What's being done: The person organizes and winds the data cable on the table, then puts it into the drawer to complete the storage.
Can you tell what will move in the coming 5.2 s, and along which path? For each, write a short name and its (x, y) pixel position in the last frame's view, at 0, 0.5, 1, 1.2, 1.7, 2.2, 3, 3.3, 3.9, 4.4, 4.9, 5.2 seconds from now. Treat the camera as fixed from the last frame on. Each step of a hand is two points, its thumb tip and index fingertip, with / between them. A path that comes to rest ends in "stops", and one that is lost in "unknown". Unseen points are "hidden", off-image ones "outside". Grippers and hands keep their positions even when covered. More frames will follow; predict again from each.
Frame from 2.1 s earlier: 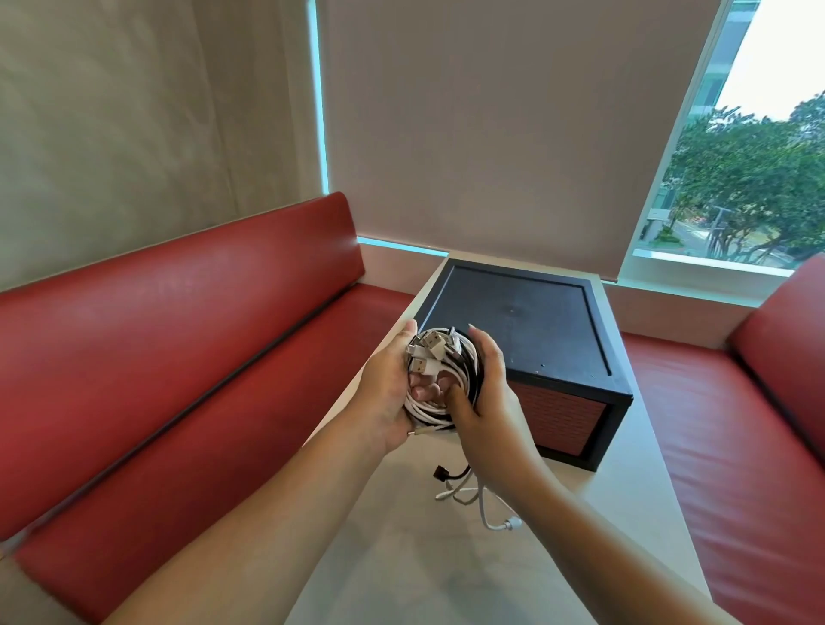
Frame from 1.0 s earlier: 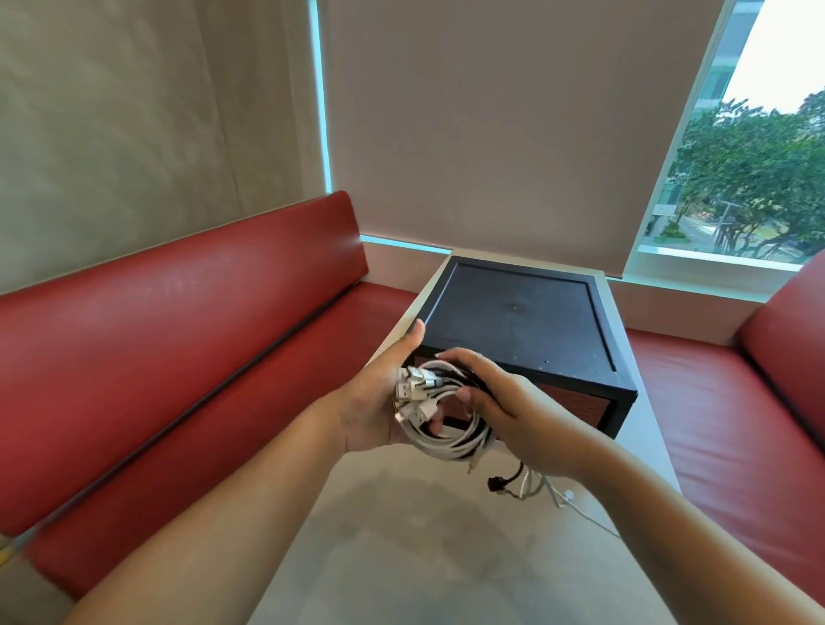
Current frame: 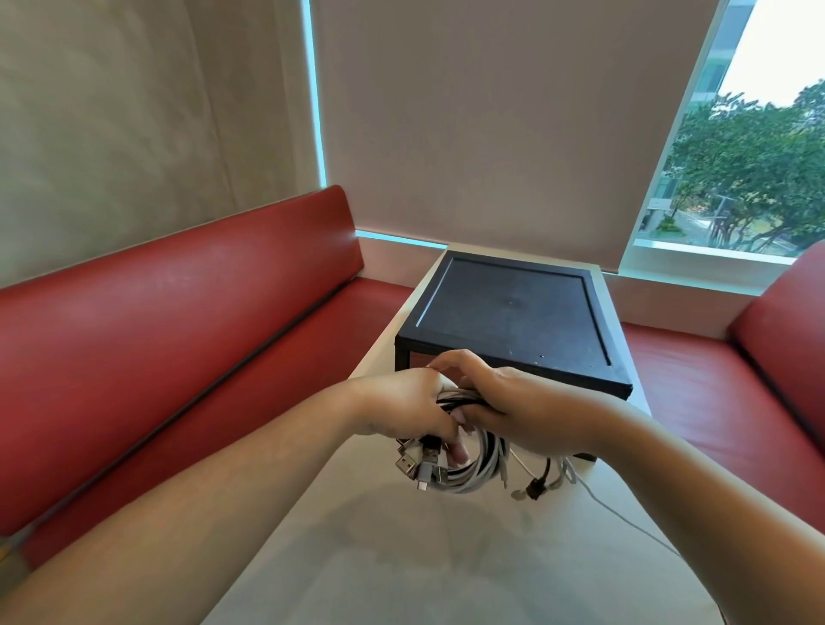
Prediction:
coiled bundle of white and black data cables: (455, 445) (458, 428) (444, 421) (448, 427) (450, 425) (448, 440) (448, 442) (448, 445) stops
left hand: (458, 443)/(465, 434) (450, 423)/(469, 425) (429, 416)/(446, 421) (438, 416)/(447, 424) (432, 415)/(441, 422) (427, 428)/(441, 435) (433, 424)/(442, 433) (431, 426)/(443, 435) (440, 436)/(455, 444) (446, 434)/(456, 438) (438, 437)/(448, 445) (437, 431)/(451, 441)
right hand: (450, 408)/(425, 366) (476, 374)/(465, 375) (478, 385)/(469, 372) (483, 383)/(477, 383) (483, 373)/(476, 372) (500, 361)/(479, 364) (475, 394)/(463, 386) (467, 393)/(458, 400) (474, 408)/(456, 403) (467, 401)/(449, 397) (484, 388)/(469, 376) (499, 371)/(477, 381)

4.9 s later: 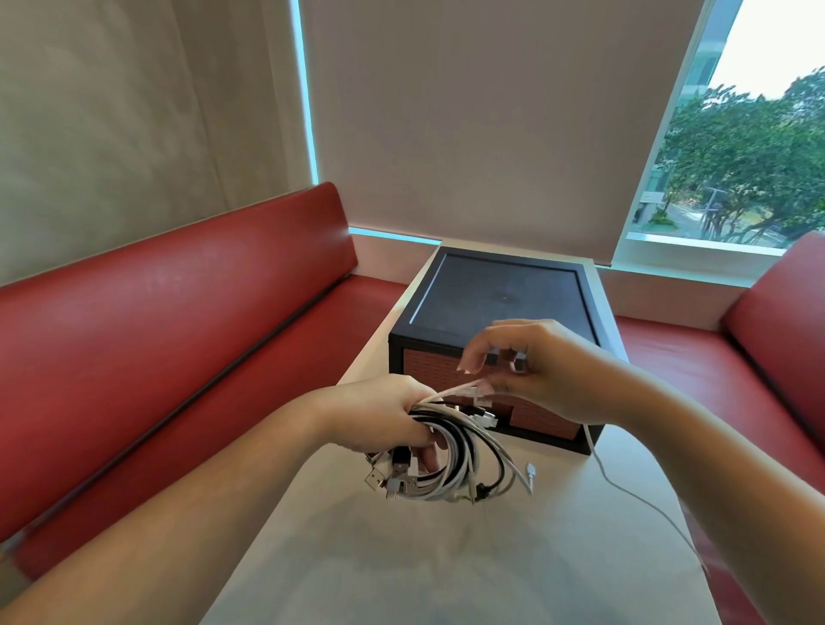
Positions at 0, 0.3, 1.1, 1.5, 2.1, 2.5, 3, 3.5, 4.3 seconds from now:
coiled bundle of white and black data cables: (441, 451) (443, 448) (437, 439) (442, 436) (448, 444) (444, 440) (442, 430) (443, 418) (429, 399)
left hand: (432, 435)/(441, 442) (430, 429)/(445, 439) (428, 420)/(437, 432) (439, 417)/(443, 427) (444, 427)/(449, 432) (437, 424)/(449, 426) (435, 414)/(462, 405) (443, 401)/(467, 393) (415, 392)/(446, 385)
right hand: (476, 385)/(462, 373) (492, 368)/(469, 378) (458, 401)/(439, 390) (465, 388)/(445, 379) (469, 395)/(453, 380) (470, 367)/(454, 368) (468, 391)/(456, 382) (459, 380)/(456, 376) (441, 397)/(442, 375)

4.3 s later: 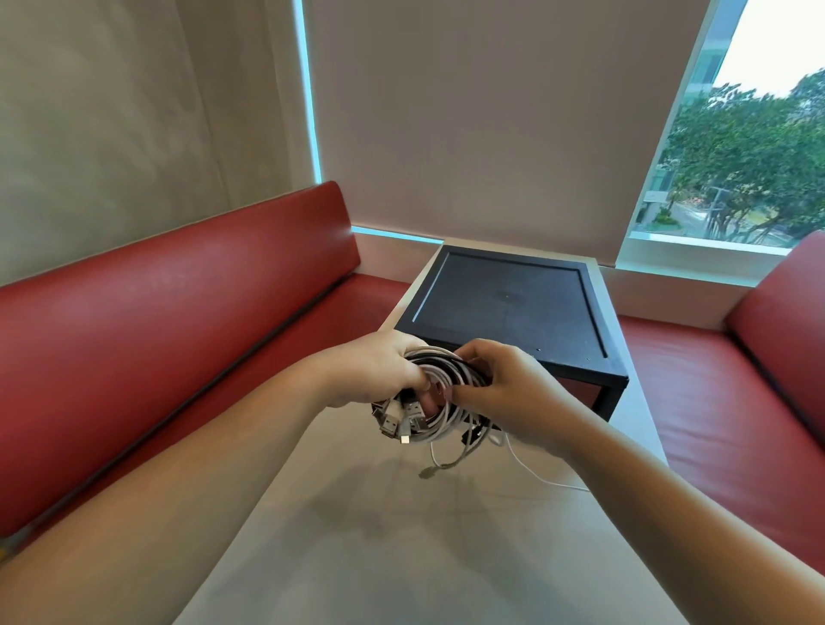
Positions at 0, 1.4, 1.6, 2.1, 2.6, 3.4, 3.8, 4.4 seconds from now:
coiled bundle of white and black data cables: (432, 396) (437, 408) (436, 406) (434, 418) (436, 413) (435, 409) (434, 406) (431, 399)
left hand: (418, 389)/(449, 381) (427, 406)/(439, 406) (423, 408)/(439, 405) (431, 419)/(447, 410) (433, 412)/(448, 405) (435, 402)/(449, 389) (433, 404)/(454, 392) (417, 396)/(435, 389)
right hand: (443, 393)/(445, 372) (439, 409)/(440, 374) (443, 404)/(446, 347) (441, 400)/(430, 384) (447, 402)/(433, 384) (453, 381)/(447, 372) (462, 380)/(451, 377) (479, 375)/(463, 349)

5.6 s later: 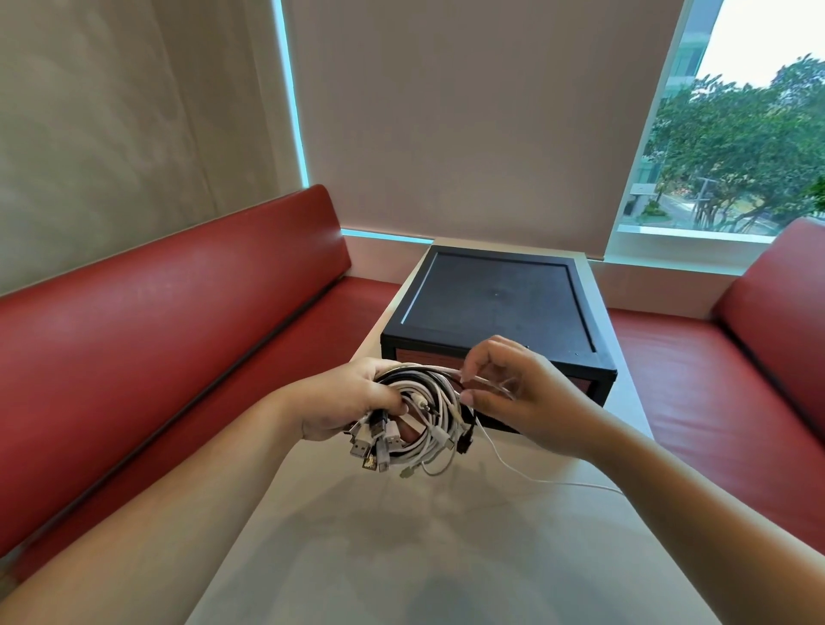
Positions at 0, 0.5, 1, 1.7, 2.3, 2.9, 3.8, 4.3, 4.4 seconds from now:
coiled bundle of white and black data cables: (410, 416) (413, 416) (421, 420) (423, 414) (413, 405) (424, 384) (426, 388) (427, 399) (427, 400)
left hand: (402, 416)/(425, 402) (403, 416)/(425, 403) (424, 415)/(437, 400) (421, 410)/(440, 393) (408, 401)/(432, 389) (411, 381)/(433, 375) (411, 390)/(431, 369) stops
right hand: (458, 394)/(462, 382) (468, 393)/(469, 402) (453, 375)/(453, 382) (466, 378)/(465, 405) (432, 415)/(420, 401) (428, 459)/(421, 451) (472, 359)/(478, 344) (465, 384)/(472, 379) (466, 390)/(477, 376)

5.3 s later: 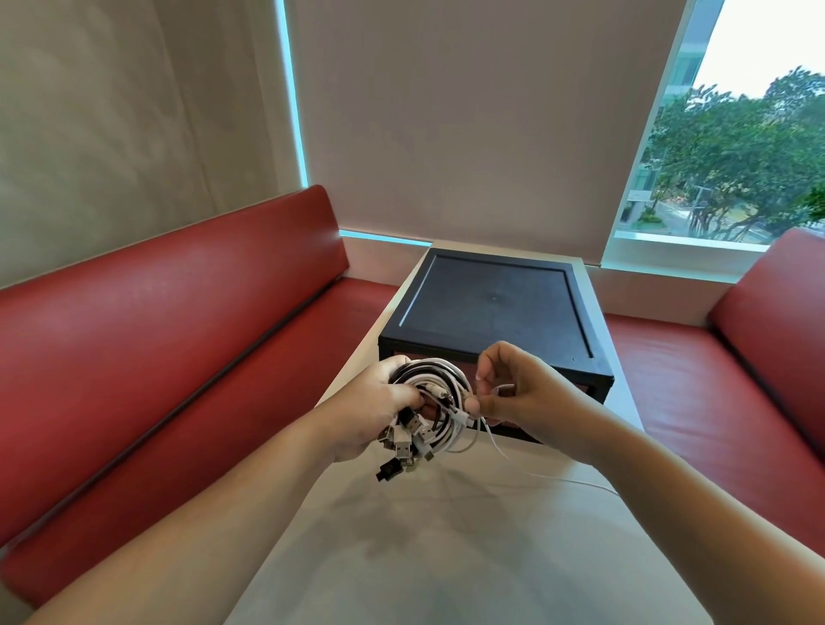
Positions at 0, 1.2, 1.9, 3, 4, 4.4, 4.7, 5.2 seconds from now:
coiled bundle of white and black data cables: (425, 410) (422, 408) (401, 411) (399, 398) (403, 375) (404, 382) (397, 375) (412, 374)
left hand: (416, 404)/(438, 383) (413, 401)/(431, 382) (402, 410)/(415, 390) (392, 395)/(409, 377) (394, 374)/(411, 356) (393, 385)/(417, 364) (384, 376)/(400, 359) (403, 375)/(427, 364)
right hand: (458, 407)/(473, 387) (468, 376)/(470, 371) (473, 387)/(464, 396) (505, 434)/(497, 439) (464, 441)/(434, 441) (510, 360)/(491, 351) (483, 400)/(462, 400) (459, 412)/(444, 408)

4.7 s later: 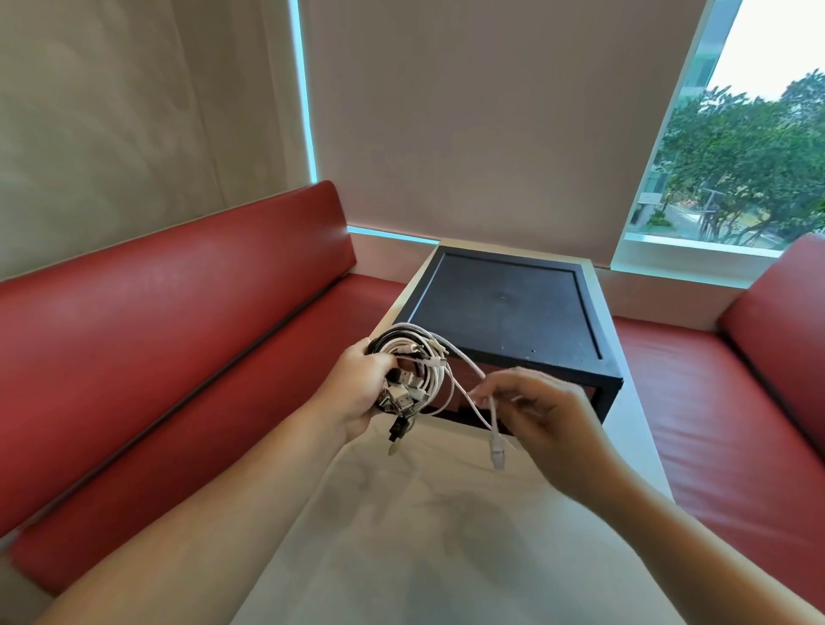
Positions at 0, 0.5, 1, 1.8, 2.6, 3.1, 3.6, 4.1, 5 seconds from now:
coiled bundle of white and black data cables: (407, 371) (422, 370) (429, 369) (457, 391) (449, 408) (456, 448) (446, 440) (446, 449) (473, 406)
left hand: (393, 372)/(410, 355) (413, 371)/(437, 361) (423, 373)/(445, 367) (443, 380)/(475, 371) (439, 402)/(456, 394) (456, 425)/(466, 417) (451, 417)/(455, 415) (451, 434)/(460, 433) (488, 483)/(485, 460)
right hand: (493, 398)/(472, 397) (470, 409)/(454, 405) (453, 414)/(450, 394) (450, 432)/(433, 376) (469, 474)/(477, 343) (448, 425)/(440, 406) (447, 428)/(439, 398) (460, 392)/(439, 409) (498, 360)/(471, 378)

